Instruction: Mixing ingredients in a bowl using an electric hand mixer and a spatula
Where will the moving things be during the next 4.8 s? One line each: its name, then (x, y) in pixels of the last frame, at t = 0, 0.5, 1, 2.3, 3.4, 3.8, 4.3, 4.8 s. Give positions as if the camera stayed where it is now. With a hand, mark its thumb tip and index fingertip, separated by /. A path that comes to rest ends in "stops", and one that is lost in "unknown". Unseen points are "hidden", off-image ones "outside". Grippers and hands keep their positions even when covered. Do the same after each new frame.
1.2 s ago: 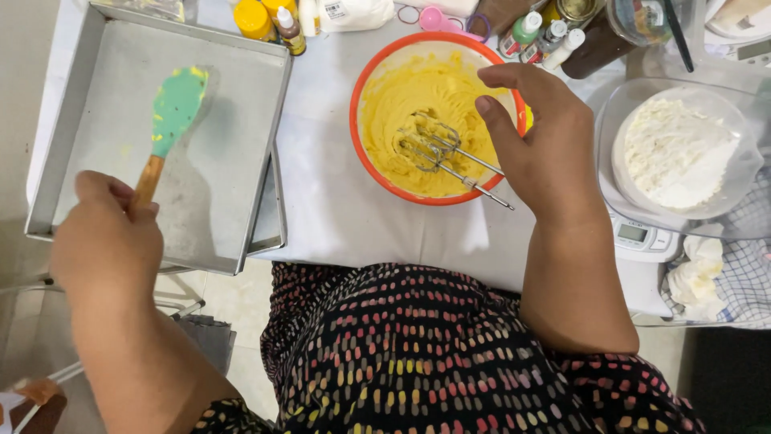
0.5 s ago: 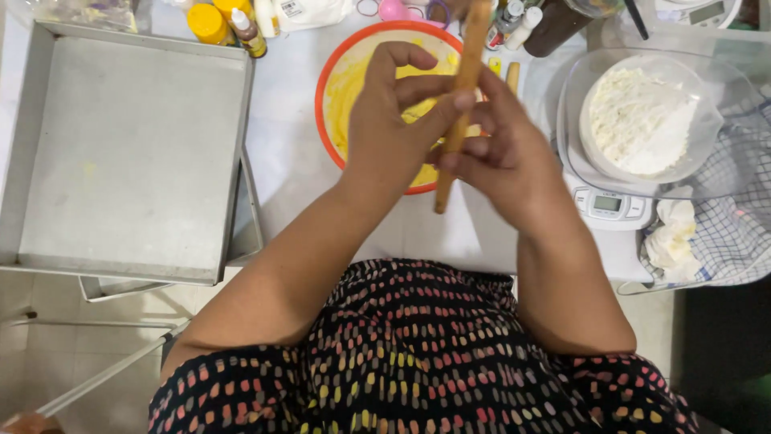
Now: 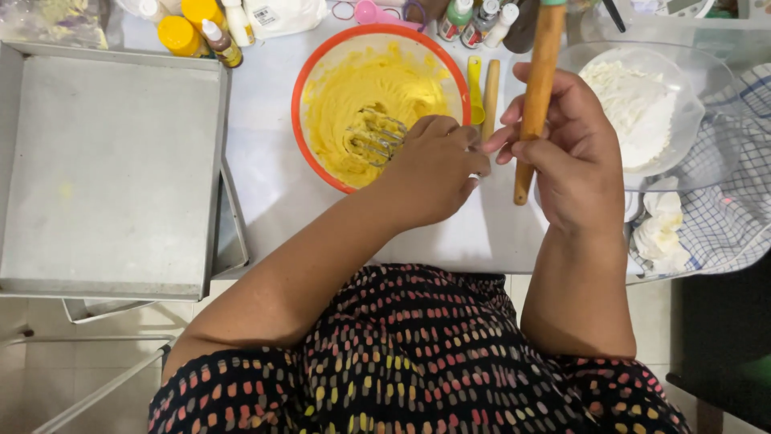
green spatula with wooden handle: (549, 24) (544, 43) (506, 74) (470, 119) (469, 109) (457, 105) (462, 114) (505, 142)
metal mixer beater: (401, 134) (408, 74) (335, 100) (342, 98) (345, 100) (348, 97) (359, 132) (339, 125)
orange-rimmed mixing bowl of batter: (381, 111) (381, 111) (381, 111) (381, 111) (381, 111) (381, 111) (382, 122) (386, 137)
left hand: (475, 183)/(482, 176) (396, 83)/(406, 71) (297, 79)/(305, 85) (303, 129)/(318, 145) (313, 128)/(325, 148) (317, 126)/(331, 146) (329, 163)/(343, 178) (309, 164)/(321, 184)
right hand: (519, 147)/(519, 73) (541, 107)/(543, 72) (525, 125)/(522, 96) (499, 145)/(502, 121) (494, 136)/(488, 132) (480, 130)/(471, 132) (481, 140)/(474, 141) (526, 169)/(532, 150)

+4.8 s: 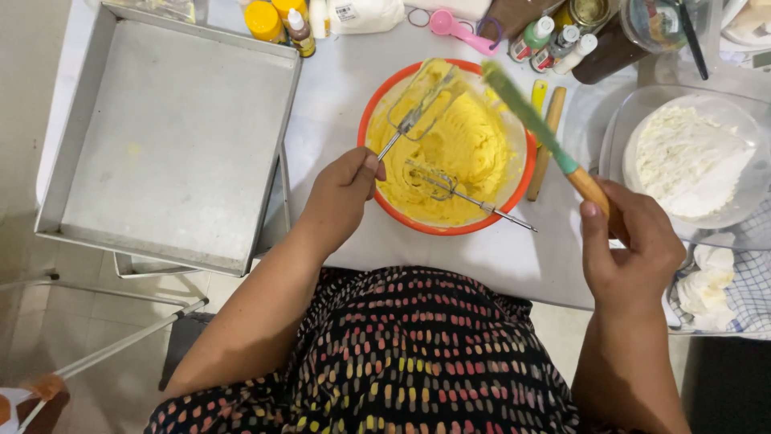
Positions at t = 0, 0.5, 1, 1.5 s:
green spatula with wooden handle: (572, 171) (540, 170) (554, 171) (560, 180)
metal mixer beater: (404, 128) (417, 134) (411, 145) (408, 135)
left hand: (371, 161)/(379, 183) (385, 169)/(390, 188) (381, 174)/(387, 192) (380, 167)/(379, 175)
right hand: (591, 202)/(599, 183) (573, 194)/(579, 180) (582, 200)/(591, 182) (596, 200)/(602, 187)

